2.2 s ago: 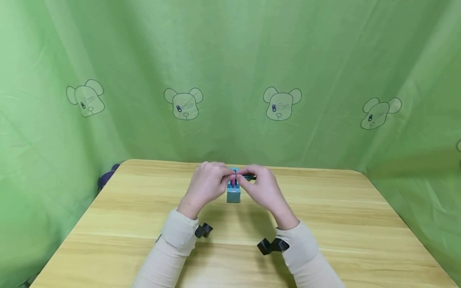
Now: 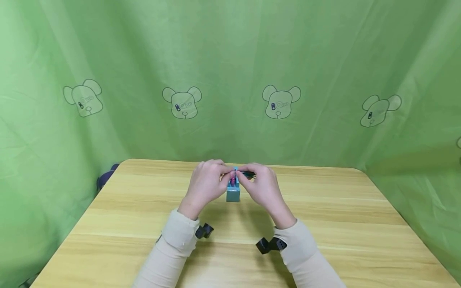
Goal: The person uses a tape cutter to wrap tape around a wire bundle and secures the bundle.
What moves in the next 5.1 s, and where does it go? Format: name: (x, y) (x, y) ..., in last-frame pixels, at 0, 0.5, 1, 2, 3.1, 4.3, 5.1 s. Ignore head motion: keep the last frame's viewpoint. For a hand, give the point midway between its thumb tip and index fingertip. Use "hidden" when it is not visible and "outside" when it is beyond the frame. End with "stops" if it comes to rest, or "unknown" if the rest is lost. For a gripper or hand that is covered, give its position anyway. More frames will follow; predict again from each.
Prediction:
green wire bundle: (236, 172) (236, 171) (236, 171) (236, 169) (236, 168) (234, 177) (233, 195)
left hand: (245, 171) (244, 170) (243, 170) (241, 169) (238, 166) (236, 176) (235, 196)
right hand: (247, 171) (247, 171) (248, 171) (252, 169) (256, 168) (255, 176) (254, 195)

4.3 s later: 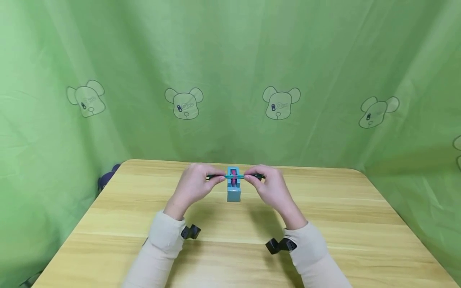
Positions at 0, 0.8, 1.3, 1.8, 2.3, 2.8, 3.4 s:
green wire bundle: (235, 177) (234, 194) (233, 207) (232, 215) (232, 224) (232, 227) (231, 229)
left hand: (237, 176) (236, 195) (235, 206) (234, 215) (234, 224) (233, 227) (232, 229)
right hand: (256, 176) (255, 194) (253, 205) (253, 214) (254, 225) stops

